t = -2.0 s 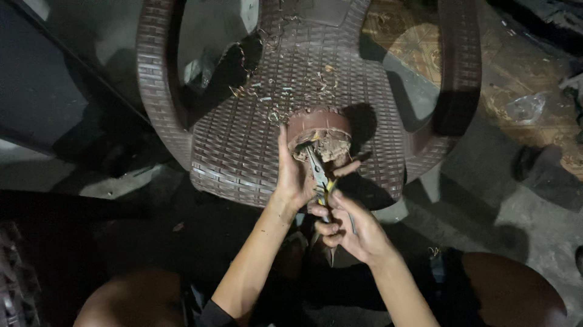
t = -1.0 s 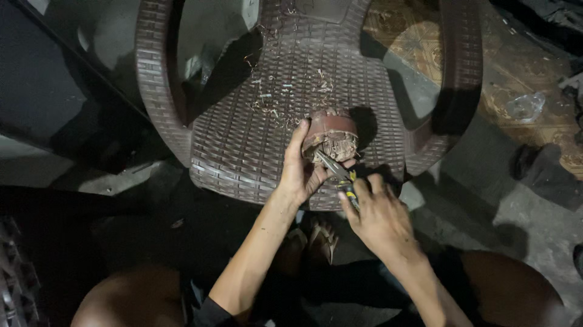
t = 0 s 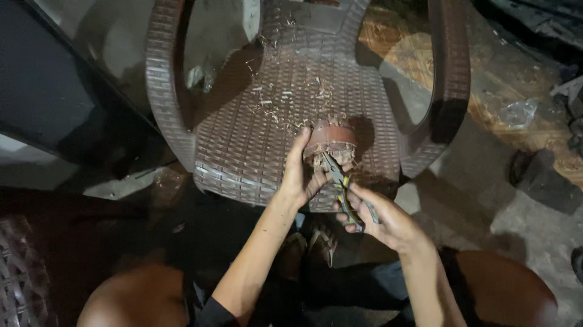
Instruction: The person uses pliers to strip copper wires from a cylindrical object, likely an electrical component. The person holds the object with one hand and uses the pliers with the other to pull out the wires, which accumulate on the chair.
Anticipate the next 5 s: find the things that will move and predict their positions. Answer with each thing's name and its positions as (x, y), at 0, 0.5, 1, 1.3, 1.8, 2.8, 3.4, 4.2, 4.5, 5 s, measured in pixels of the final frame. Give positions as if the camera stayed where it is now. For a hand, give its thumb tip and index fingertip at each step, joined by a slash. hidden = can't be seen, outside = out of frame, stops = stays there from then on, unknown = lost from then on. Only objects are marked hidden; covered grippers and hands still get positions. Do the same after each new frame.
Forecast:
reddish cylindrical motor stator with copper windings: (330, 146) (336, 145) (335, 151) (328, 145) (326, 142) (331, 132) (324, 137) (326, 136) (329, 136) (330, 142)
needle-nose pliers with yellow and black handles: (343, 186) (346, 184) (344, 191) (346, 184) (341, 176) (342, 169) (345, 170) (341, 168) (340, 166) (346, 170)
left hand: (305, 129)/(336, 136) (307, 130)/(345, 137) (307, 132)/(344, 137) (301, 131)/(338, 137) (298, 128)/(339, 135) (308, 123)/(335, 126) (302, 124)/(329, 130) (303, 124)/(327, 127) (311, 128)/(329, 127) (312, 132)/(330, 131)
right hand: (357, 188)/(338, 190) (365, 186)/(344, 192) (350, 191)/(335, 206) (345, 179)/(344, 195) (337, 178)/(344, 185) (343, 188)/(357, 165) (346, 184)/(344, 186) (343, 194)/(360, 169) (348, 186)/(358, 166) (347, 181)/(347, 184)

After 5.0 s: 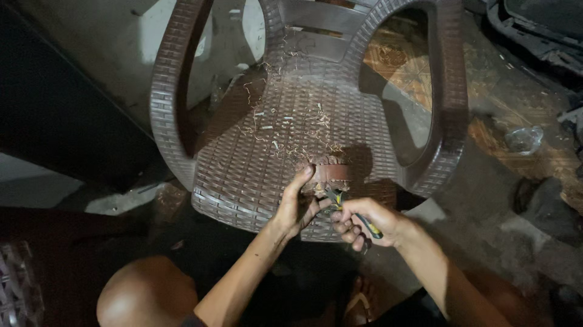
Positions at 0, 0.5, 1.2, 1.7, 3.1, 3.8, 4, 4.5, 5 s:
needle-nose pliers with yellow and black handles: (342, 205) (340, 201) (334, 203) (336, 207) (333, 201) (329, 198) (337, 196) (331, 206) (328, 198)
left hand: (308, 169)/(327, 165) (305, 164)/(328, 162) (312, 168)/(328, 164) (299, 162)/(326, 161) (300, 164)/(323, 162) (303, 162)/(328, 162) (304, 166)/(325, 163) (293, 162)/(325, 162) (301, 168)/(324, 166)
right hand: (342, 216)/(342, 219) (331, 215)/(353, 188) (330, 214)/(342, 216) (332, 214)/(327, 217) (336, 189)/(329, 210) (325, 207)/(345, 203) (326, 199)/(332, 208) (329, 199)/(324, 215) (328, 214)/(340, 212)

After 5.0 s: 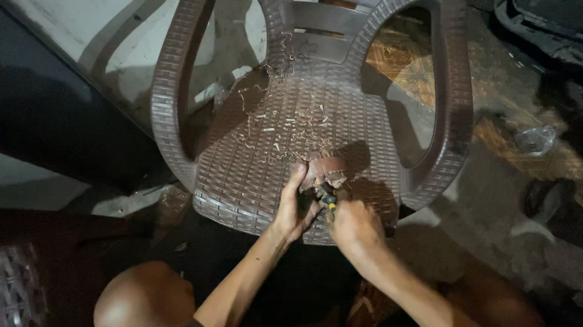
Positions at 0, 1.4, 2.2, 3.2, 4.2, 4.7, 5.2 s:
reddish cylindrical motor stator with copper windings: (324, 173) (318, 168) (315, 172) (319, 175) (312, 171) (330, 178) (327, 171)
left hand: (301, 170)/(325, 167) (289, 163)/(325, 168) (285, 166)/(320, 163) (291, 166)/(324, 167) (276, 163)/(318, 164) (297, 154)/(327, 169) (345, 179)/(337, 166)
right hand: (330, 217)/(342, 215) (321, 196)/(317, 209) (313, 201)/(317, 209) (322, 216)/(340, 201) (321, 207)/(319, 219) (323, 207)/(325, 211) (326, 210)/(343, 200)

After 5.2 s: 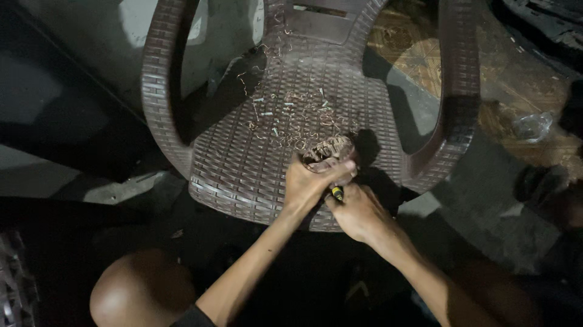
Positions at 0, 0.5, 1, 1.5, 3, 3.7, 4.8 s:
reddish cylindrical motor stator with copper windings: (330, 156) (315, 155) (314, 154) (327, 153) (321, 156) (316, 152) (309, 152)
needle-nose pliers with yellow and black handles: (337, 193) (333, 184) (337, 183) (350, 182) (352, 193) (357, 192) (332, 195)
left hand: (349, 164)/(340, 151) (292, 144)/(321, 143) (287, 140)/(317, 142) (304, 141)/(329, 144) (292, 140)/(325, 144) (285, 136)/(321, 139) (279, 135)/(320, 140)
right hand: (328, 197)/(344, 186) (325, 191)/(331, 198) (339, 190)/(337, 203) (349, 205)/(367, 185) (356, 215)/(347, 203) (359, 215)/(375, 180) (343, 214)/(330, 213)

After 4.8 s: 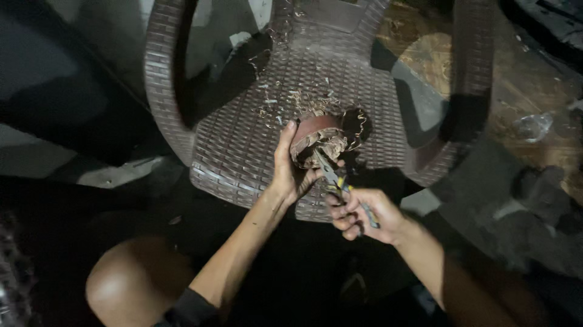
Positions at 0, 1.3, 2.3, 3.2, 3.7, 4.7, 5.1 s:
reddish cylindrical motor stator with copper windings: (318, 140) (315, 140) (326, 144) (330, 146) (321, 143) (328, 149) (335, 150)
needle-nose pliers with yellow and black handles: (339, 185) (339, 183) (344, 184) (339, 185) (337, 173) (338, 184) (338, 179)
left hand: (288, 121)/(328, 129) (285, 123)/(334, 136) (303, 125)/(339, 139) (306, 128)/(337, 138) (286, 127)/(332, 137) (303, 132)/(332, 137) (313, 134)/(333, 139)
right hand: (350, 205)/(336, 203) (353, 197)/(337, 200) (344, 201)/(343, 193) (335, 197)/(348, 176) (342, 179)/(323, 183) (332, 197)/(351, 177) (330, 185)/(332, 174)

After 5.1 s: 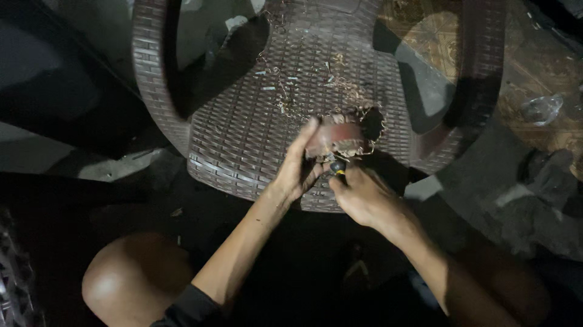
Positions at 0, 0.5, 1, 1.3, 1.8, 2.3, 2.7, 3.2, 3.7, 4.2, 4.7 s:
reddish cylindrical motor stator with copper windings: (335, 138) (325, 136) (324, 133) (342, 142) (343, 135) (315, 128) (312, 125) (321, 131) (321, 132) (318, 131) (317, 128)
needle-nose pliers with yellow and black handles: (338, 169) (341, 169) (336, 165) (350, 171) (352, 169) (345, 165) (347, 169) (354, 170) (345, 178) (342, 162) (347, 171)
left hand: (311, 122)/(333, 127) (294, 114)/(329, 119) (293, 110)/(332, 120) (313, 115)/(337, 130) (338, 126)/(344, 127) (287, 109)/(323, 115) (285, 108)/(318, 113) (298, 111)/(322, 115) (301, 112)/(332, 122) (294, 115)/(328, 120) (288, 111)/(325, 118)
right hand: (331, 175)/(332, 163) (337, 182)/(336, 181) (332, 176)/(335, 181) (339, 178)/(345, 181) (341, 181)/(353, 170) (351, 180)/(351, 183) (346, 185)/(343, 189) (354, 194)/(369, 166) (347, 194)/(349, 196) (345, 172)/(339, 176) (346, 191)/(358, 166)

